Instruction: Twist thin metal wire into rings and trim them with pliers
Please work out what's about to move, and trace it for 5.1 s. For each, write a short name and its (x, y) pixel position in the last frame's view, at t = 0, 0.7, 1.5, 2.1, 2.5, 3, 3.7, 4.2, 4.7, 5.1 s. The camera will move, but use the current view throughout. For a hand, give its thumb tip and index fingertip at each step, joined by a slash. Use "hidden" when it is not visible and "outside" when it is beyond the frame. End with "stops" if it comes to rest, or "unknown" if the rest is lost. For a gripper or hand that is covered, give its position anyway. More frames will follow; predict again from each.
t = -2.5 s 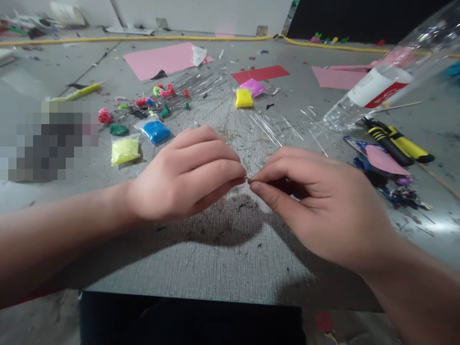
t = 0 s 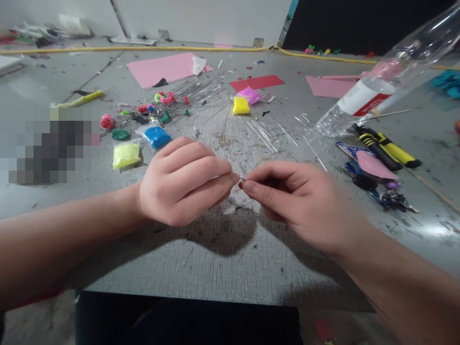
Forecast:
thin metal wire with ring: (240, 181) (236, 187) (239, 185) (238, 198) (237, 201) (233, 205) (233, 205) (234, 198) (236, 190) (236, 186)
left hand: (231, 187)/(229, 187) (226, 184)/(233, 191) (235, 181)/(235, 187) (231, 196)/(235, 195) (226, 197)/(233, 200) (222, 206)/(228, 204) (228, 207)/(230, 205) (231, 198)/(232, 197) (233, 192)/(237, 193) (230, 188)/(232, 198)
right hand: (234, 187)/(244, 196) (239, 194)/(241, 202) (242, 185)/(239, 193) (234, 205)/(243, 225) (237, 202)/(243, 225) (235, 215)/(239, 221) (235, 216)/(241, 226) (240, 210)/(238, 217) (243, 203)/(244, 208) (238, 201)/(240, 205)

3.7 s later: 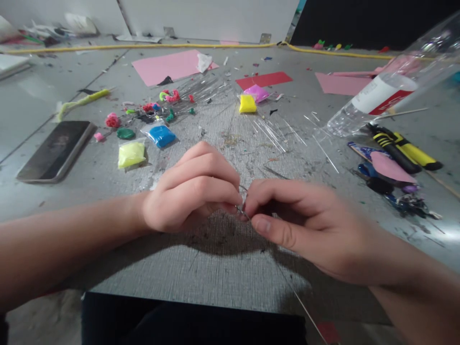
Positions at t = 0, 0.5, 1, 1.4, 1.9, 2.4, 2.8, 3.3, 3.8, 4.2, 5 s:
thin metal wire with ring: (243, 209) (243, 201) (246, 192) (246, 189) (245, 191) (246, 193) (245, 192) (243, 195) (245, 202) (242, 206) (249, 197)
left hand: (239, 212)/(240, 210) (241, 202)/(242, 200) (243, 195)/(247, 197) (240, 190)/(241, 201) (237, 196)/(239, 201) (231, 206)/(225, 213) (234, 202)/(227, 208) (236, 194)/(241, 194) (239, 199)/(242, 199) (240, 209)/(232, 201) (250, 190)/(236, 206)
right hand: (246, 221)/(251, 232) (250, 214)/(248, 221) (253, 207)/(253, 212) (247, 204)/(250, 208) (250, 204)/(248, 209) (245, 210)/(254, 215) (250, 206)/(252, 210) (247, 210)/(250, 215) (247, 218)/(253, 222) (245, 221)/(250, 220) (253, 204)/(251, 211)

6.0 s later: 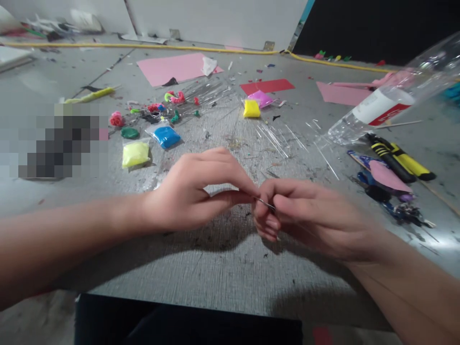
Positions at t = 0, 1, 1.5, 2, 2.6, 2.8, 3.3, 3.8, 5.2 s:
thin metal wire with ring: (263, 201) (257, 199) (254, 205) (253, 204) (255, 201) (254, 200) (254, 201) (257, 198) (221, 144)
left hand: (253, 199)/(258, 206) (247, 209)/(251, 208) (249, 209)/(250, 217) (250, 206)/(249, 216) (251, 204)/(251, 212) (250, 197)/(248, 209) (251, 198)/(248, 210) (247, 185)/(238, 192) (217, 139)/(207, 154)
right hand: (266, 197)/(265, 214) (254, 199)/(267, 220) (252, 203)/(265, 224) (253, 199)/(262, 221) (254, 200)/(263, 222) (254, 200)/(262, 222) (255, 201)/(264, 223) (259, 201)/(248, 205) (229, 153)/(225, 166)

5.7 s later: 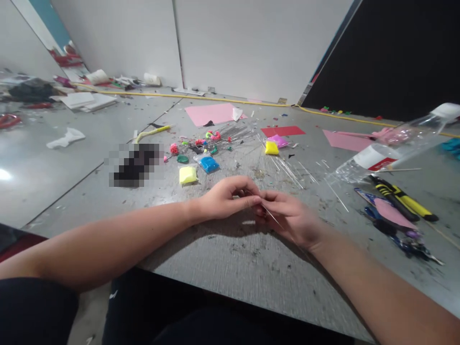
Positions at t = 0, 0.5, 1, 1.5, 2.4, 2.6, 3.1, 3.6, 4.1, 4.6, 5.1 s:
thin metal wire with ring: (264, 207) (260, 213) (259, 214) (262, 205) (257, 206) (259, 209) (261, 204) (259, 210) (259, 208) (259, 210) (257, 214)
left hand: (262, 200)/(257, 201) (258, 201)/(253, 206) (260, 203)/(254, 206) (260, 197)/(251, 200) (259, 202)/(253, 204) (260, 205)/(255, 205) (260, 196)/(254, 198) (261, 202)/(253, 202) (261, 202)/(249, 202) (260, 206)/(250, 203) (261, 210)/(252, 207)
right hand: (257, 201)/(255, 205) (254, 211)/(259, 216) (251, 209)/(255, 211) (257, 201)/(255, 200) (251, 206)/(258, 209) (250, 207)/(258, 211) (259, 199)/(257, 203) (257, 204)/(263, 209) (260, 203)/(260, 207) (256, 209)/(257, 208) (255, 211)/(254, 215)

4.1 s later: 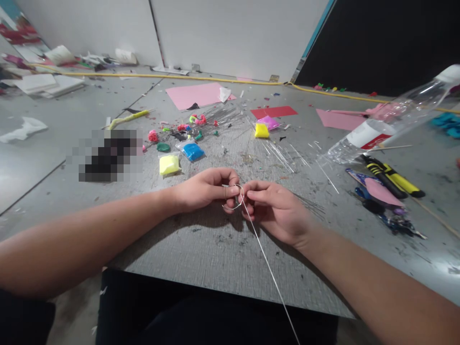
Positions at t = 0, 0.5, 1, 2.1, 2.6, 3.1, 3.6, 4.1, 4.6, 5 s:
thin metal wire with ring: (242, 199) (242, 201) (240, 205) (243, 193) (242, 201) (244, 200) (242, 195) (241, 198) (230, 201) (229, 199)
left hand: (244, 192)/(232, 192) (243, 197)/(233, 194) (244, 201)/(235, 198) (244, 188)/(238, 193) (243, 190)/(241, 194) (241, 197)/(237, 200) (243, 191)/(233, 190) (238, 196)/(232, 197) (200, 152)/(194, 150) (129, 148)/(99, 149)
right hand: (243, 194)/(243, 198) (238, 201)/(241, 198) (236, 203)/(237, 207) (244, 190)/(246, 189) (247, 186)/(248, 186) (246, 191)/(247, 188) (253, 182)/(255, 180) (240, 197)/(243, 211) (230, 201)/(240, 209) (230, 201)/(237, 208)

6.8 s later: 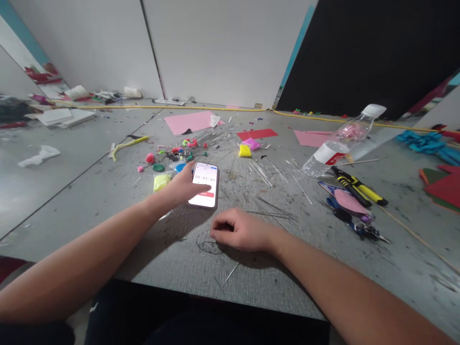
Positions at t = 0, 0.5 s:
left hand: (210, 189)/(200, 167) (210, 203)/(202, 166)

